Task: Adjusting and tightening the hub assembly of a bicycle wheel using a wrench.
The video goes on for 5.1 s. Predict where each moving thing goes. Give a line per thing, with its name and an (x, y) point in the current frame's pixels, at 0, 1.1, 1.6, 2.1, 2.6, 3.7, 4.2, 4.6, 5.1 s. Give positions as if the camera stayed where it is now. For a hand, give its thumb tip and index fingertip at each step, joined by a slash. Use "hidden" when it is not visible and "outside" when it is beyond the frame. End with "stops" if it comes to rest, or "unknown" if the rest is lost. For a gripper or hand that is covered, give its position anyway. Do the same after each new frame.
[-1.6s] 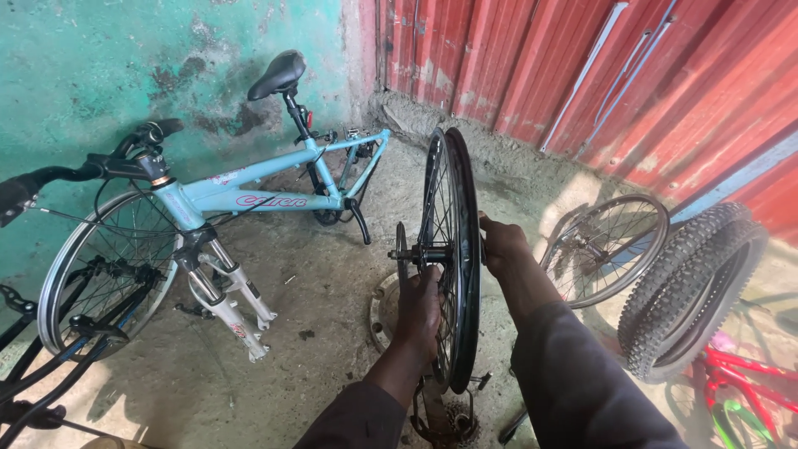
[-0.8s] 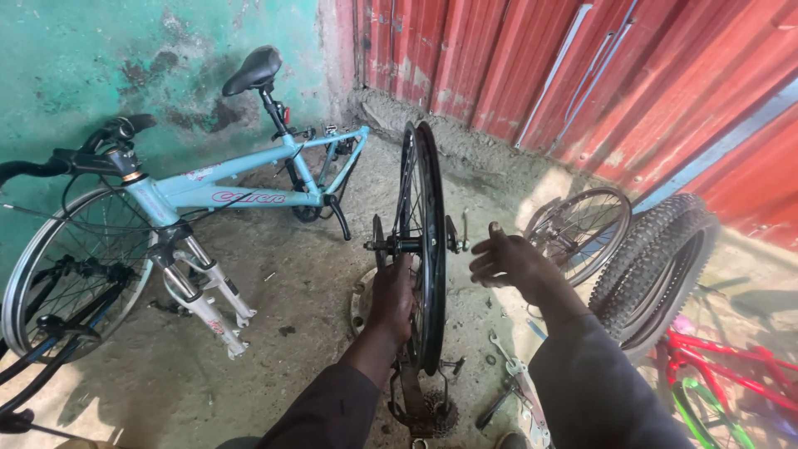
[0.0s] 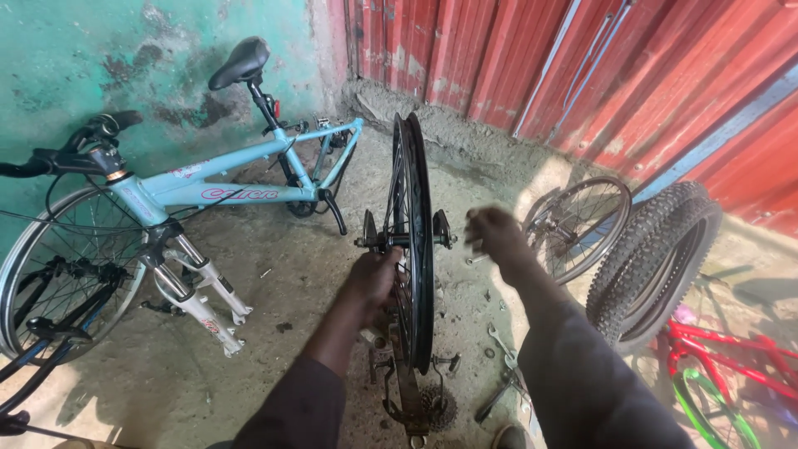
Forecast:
black spoked bicycle wheel: (413, 239) (305, 263) (153, 352) (308, 285) (379, 237) stops
silver combination wrench: (476, 257) (440, 227) (455, 232) (435, 265) (370, 276) (356, 257) (356, 254) (355, 245) (356, 255)
left hand: (398, 250)/(403, 277) (273, 251)/(269, 228) (119, 404)/(155, 390) (263, 259)/(278, 258) (356, 281)/(365, 248) (352, 264)/(363, 257) (358, 252)/(357, 239) (359, 253)/(360, 243) (352, 261)/(359, 262)
right hand: (472, 211)/(468, 218) (451, 260)/(451, 258) (437, 273)/(434, 258) (471, 224)/(481, 217) (400, 190)/(389, 174) (426, 213)/(432, 214) (432, 218)/(427, 228) stops

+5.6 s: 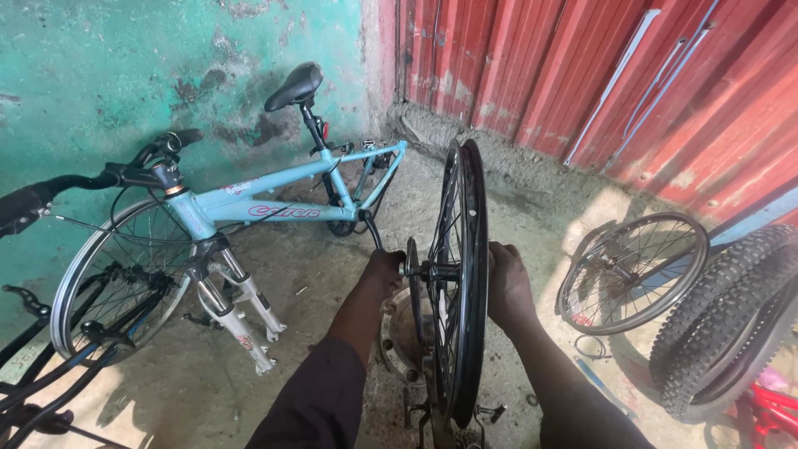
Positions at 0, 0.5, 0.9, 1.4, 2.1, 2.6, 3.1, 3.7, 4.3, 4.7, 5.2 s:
black spoked bicycle wheel: (461, 273) (461, 273) (461, 273) (461, 273) (461, 273) (461, 273) (461, 273) (461, 273) (461, 273) (443, 328) (449, 333)
silver combination wrench: (401, 271) (400, 277) (396, 289) (391, 313) (392, 325) (385, 318) (389, 289) (387, 284) (381, 279) (393, 282) (397, 289)
left hand: (400, 258)/(401, 266) (393, 260)/(402, 267) (386, 287)/(402, 297) (385, 301)/(397, 364) (399, 279)/(403, 268) (396, 268)/(399, 274) (395, 260)/(401, 275) (394, 264)/(402, 283) (402, 260)/(392, 275) (411, 266)/(405, 258) (404, 268)/(403, 262)
right hand: (485, 252)/(475, 264) (483, 254)/(476, 267) (484, 252)/(476, 268) (481, 250)/(475, 265) (484, 254)/(478, 269) (507, 251)/(497, 268) (502, 276)/(498, 286) (501, 277)/(501, 272) (524, 270)/(495, 289) (438, 361)/(439, 401) (448, 369)/(445, 406)

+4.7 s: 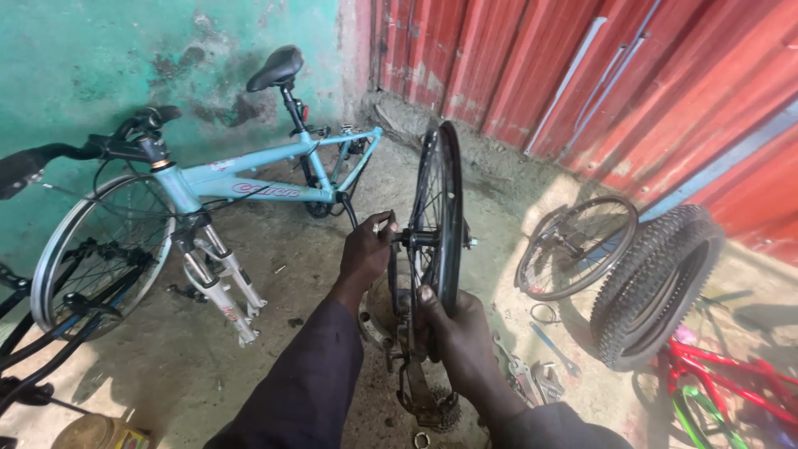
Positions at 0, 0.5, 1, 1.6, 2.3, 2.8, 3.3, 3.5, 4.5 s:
black spoked bicycle wheel: (436, 238) (436, 245) (436, 245) (461, 222) (511, 156) (474, 171) (441, 221) (461, 242) (430, 243)
silver combination wrench: (378, 239) (381, 245) (381, 242) (360, 295) (469, 288) (384, 201) (386, 261) (391, 263) (390, 279)
left hand: (395, 225)/(388, 219) (389, 225)/(387, 221) (393, 225)/(386, 243) (355, 217)/(372, 245) (523, 264)/(531, 232) (419, 178)/(417, 149) (391, 201)/(397, 217) (405, 220)/(408, 235) (395, 232)/(399, 238)
right hand: (423, 289)/(423, 322) (431, 299)/(428, 326) (432, 307)/(433, 343) (484, 336)/(477, 340) (507, 244)/(488, 246) (468, 259)/(457, 265) (494, 235)/(459, 242) (502, 233)/(481, 241) (471, 245)/(474, 234)

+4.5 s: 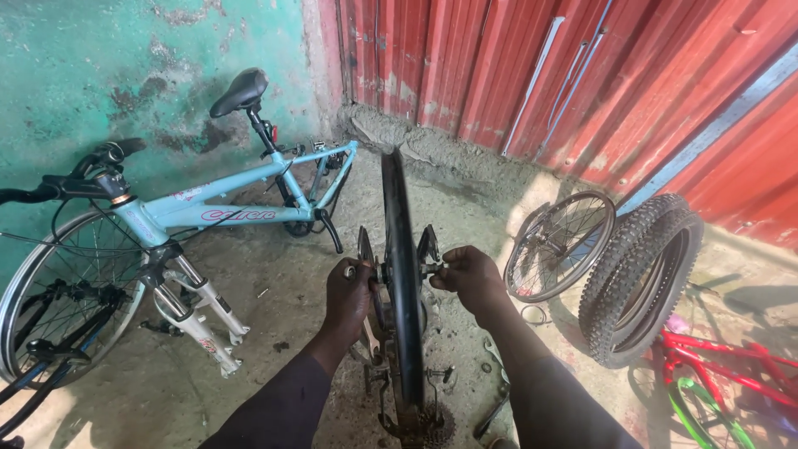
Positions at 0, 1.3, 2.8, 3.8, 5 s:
silver combination wrench: (363, 314) (352, 286) (359, 315) (374, 314) (382, 312)
left hand: (365, 265)/(370, 270) (357, 276)/(357, 262) (358, 272)/(357, 266) (346, 249)/(369, 264) (357, 239)/(366, 262)

